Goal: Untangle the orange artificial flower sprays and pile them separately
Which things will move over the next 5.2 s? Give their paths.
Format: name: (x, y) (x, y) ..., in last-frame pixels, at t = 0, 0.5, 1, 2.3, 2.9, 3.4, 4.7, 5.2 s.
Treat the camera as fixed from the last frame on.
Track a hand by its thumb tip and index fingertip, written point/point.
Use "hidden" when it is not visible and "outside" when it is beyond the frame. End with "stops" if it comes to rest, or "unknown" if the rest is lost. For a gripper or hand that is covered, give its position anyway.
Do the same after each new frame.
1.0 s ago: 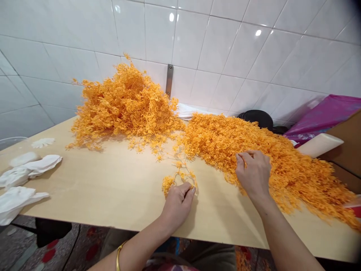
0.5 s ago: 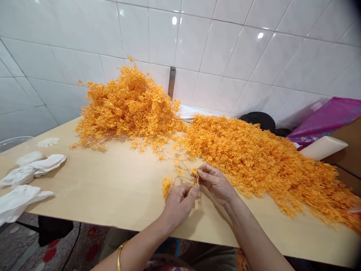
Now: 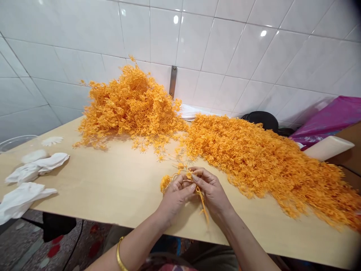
small tangled orange flower spray: (171, 181) (165, 191) (164, 198) (164, 220) (182, 207) (180, 201) (182, 214) (163, 214)
left hand: (197, 185)/(197, 179) (203, 188)/(200, 201) (204, 191)/(204, 184) (174, 201)/(169, 200) (190, 188)/(187, 182) (195, 180)/(195, 182) (201, 184)/(197, 196) (182, 182)/(179, 192)
right hand: (194, 177)/(194, 179) (194, 179)/(198, 187) (239, 158)/(242, 153) (188, 214)/(184, 216) (189, 192)/(186, 188) (199, 179)/(198, 186) (197, 172)/(206, 183) (237, 156)/(245, 163)

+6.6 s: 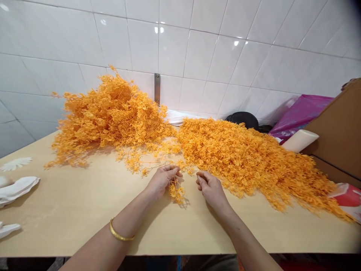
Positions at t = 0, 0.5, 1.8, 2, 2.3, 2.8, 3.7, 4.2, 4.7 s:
small tangled orange flower spray: (177, 192) (180, 192) (183, 190) (182, 187) (180, 188) (177, 184) (184, 181) (181, 184) (175, 176)
left hand: (180, 169)/(181, 170) (179, 167)/(181, 168) (191, 184)/(188, 178) (189, 176)/(186, 179) (188, 176)/(182, 180) (182, 169)/(179, 176) (187, 172)/(185, 176) (186, 171)/(183, 177) (179, 166)/(178, 171)
right hand: (198, 178)/(194, 178) (195, 175)/(193, 180) (193, 171)/(192, 176) (191, 173)/(190, 178) (184, 178)/(184, 183) (209, 165)/(209, 168) (190, 172)/(193, 179) (187, 178)/(188, 184) (194, 174)/(191, 173)

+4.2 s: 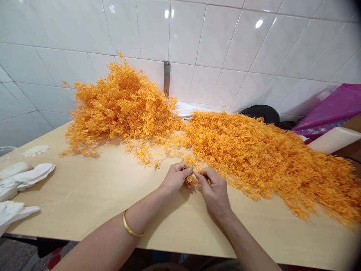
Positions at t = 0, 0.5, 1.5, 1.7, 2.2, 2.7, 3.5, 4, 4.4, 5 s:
small tangled orange flower spray: (191, 181) (184, 172) (179, 164) (182, 161) (186, 165) (179, 163) (186, 167) (177, 163) (163, 157) (170, 226)
long branching orange flower spray: hidden hidden hidden hidden (160, 150) (160, 150) (160, 150) (163, 161) (166, 169) (171, 182)
left hand: (196, 168)/(192, 174) (189, 161)/(187, 167) (180, 154)/(185, 157) (179, 154)/(186, 154) (185, 157)/(188, 159) (177, 154)/(179, 156) (184, 159)/(188, 160) (176, 154)/(176, 158) (170, 148)/(166, 157) (179, 209)/(176, 225)
right hand: (197, 175)/(198, 182) (205, 171)/(201, 170) (252, 146)/(263, 141) (234, 156)/(234, 160) (183, 167)/(185, 175) (180, 189)/(184, 200) (180, 169)/(183, 175) (202, 173)/(204, 174) (235, 164)/(235, 166) (199, 197)/(198, 184)

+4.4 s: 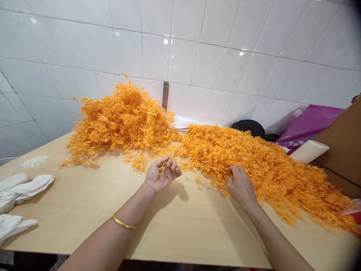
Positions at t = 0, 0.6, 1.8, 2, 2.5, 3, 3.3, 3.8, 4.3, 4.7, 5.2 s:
small tangled orange flower spray: (164, 167) (171, 232) hidden hidden hidden hidden hidden hidden hidden hidden hidden
long branching orange flower spray: (166, 179) (170, 191) (169, 211) (152, 214) (141, 213) (135, 225) (141, 216) (151, 220) (152, 217) (158, 218) (163, 224)
left hand: (169, 159)/(166, 167) (179, 215)/(176, 232) (152, 178)/(154, 182) (145, 170)/(150, 172) (152, 172)/(150, 176) (156, 171)/(154, 175) (152, 167)/(153, 171) (149, 174)/(154, 174) (149, 177)/(154, 172) (155, 180)/(154, 182) (157, 182)/(156, 184)
right hand: (228, 173)/(228, 176) (196, 205)/(195, 193) (178, 178)/(173, 170) (180, 186)/(176, 187) (186, 181)/(178, 177) (159, 199)/(157, 200) (162, 194)/(161, 193) (172, 182)/(167, 180) (155, 179)/(157, 183) (182, 152)/(181, 161) (232, 168)/(232, 167)

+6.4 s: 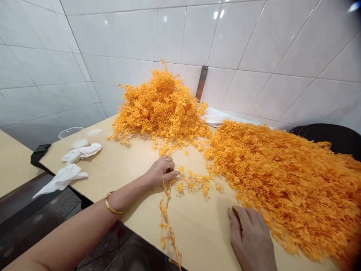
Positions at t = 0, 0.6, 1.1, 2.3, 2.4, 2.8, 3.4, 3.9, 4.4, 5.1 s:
long branching orange flower spray: (166, 211) (157, 207) (158, 195) (196, 181) (197, 184) (197, 192) (200, 192) (203, 194) (202, 194) (207, 188)
left hand: (179, 172)/(170, 177) (176, 171)/(168, 178) (182, 165)/(175, 171) (195, 162)/(192, 166) (195, 164)/(192, 168) (200, 168)/(193, 172) (198, 166)/(194, 171) (200, 171)/(195, 175) (200, 171)/(192, 177) (200, 173)/(199, 179)
right hand: (232, 213)/(231, 211) (236, 217)/(234, 219) (198, 187)/(196, 178) (198, 158)/(198, 160) (197, 158)/(196, 164) (229, 153)/(222, 161) (208, 162)/(208, 161) (208, 160)/(209, 168) (258, 157)/(253, 166) (204, 165)/(202, 170)

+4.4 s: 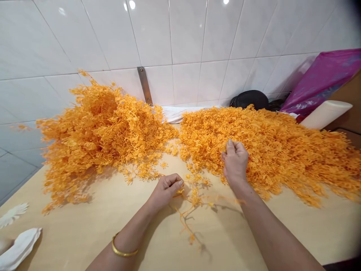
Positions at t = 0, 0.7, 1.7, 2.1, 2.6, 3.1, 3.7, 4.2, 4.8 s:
long branching orange flower spray: (197, 203) (199, 195) (185, 216) (186, 214) (193, 189) (195, 202) (195, 207) stops
left hand: (186, 182)/(181, 192) (187, 184)/(188, 189) (184, 180)/(182, 189) (180, 176)/(181, 183) (181, 176)/(179, 169) (183, 175)/(182, 179) (185, 175)/(186, 179) (177, 173)/(177, 174) (172, 168)/(172, 169)
right hand: (223, 143)/(223, 152) (186, 174)/(186, 178) (228, 139)/(227, 147) (209, 151)/(209, 150) (187, 166)/(188, 174) (184, 170)/(185, 176) (185, 164)/(188, 173) (193, 157)/(195, 161) (177, 179)/(185, 183)

